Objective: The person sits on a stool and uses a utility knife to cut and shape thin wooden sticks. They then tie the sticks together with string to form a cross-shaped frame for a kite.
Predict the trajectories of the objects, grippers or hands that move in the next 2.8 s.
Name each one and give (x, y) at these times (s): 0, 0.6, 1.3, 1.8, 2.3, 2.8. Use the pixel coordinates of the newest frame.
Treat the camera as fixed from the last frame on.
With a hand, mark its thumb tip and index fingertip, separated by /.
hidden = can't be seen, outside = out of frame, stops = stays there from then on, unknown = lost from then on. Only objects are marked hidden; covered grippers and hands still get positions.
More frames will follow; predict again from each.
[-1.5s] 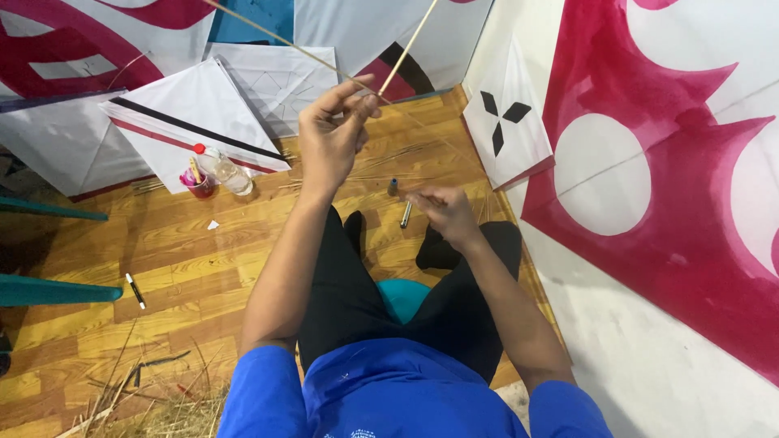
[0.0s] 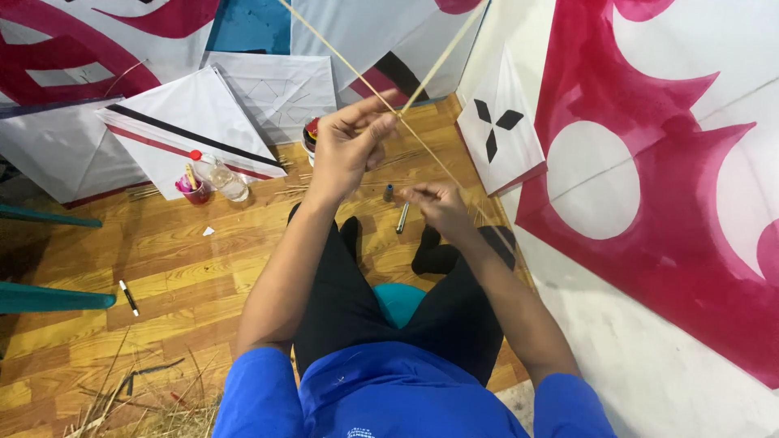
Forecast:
cross-shaped wooden stick kite frame: (399, 114) (382, 123) (408, 172) (410, 163) (420, 177) (401, 117)
left hand: (396, 119)/(394, 91) (376, 125)/(374, 102) (406, 171)/(410, 167) (406, 162)/(406, 156) (420, 174)/(416, 170) (395, 114)/(398, 112)
right hand: (403, 191)/(401, 191) (491, 186)/(484, 181) (517, 82)/(521, 75) (447, 129)/(444, 126) (420, 158)/(417, 157) (427, 173)/(427, 161)

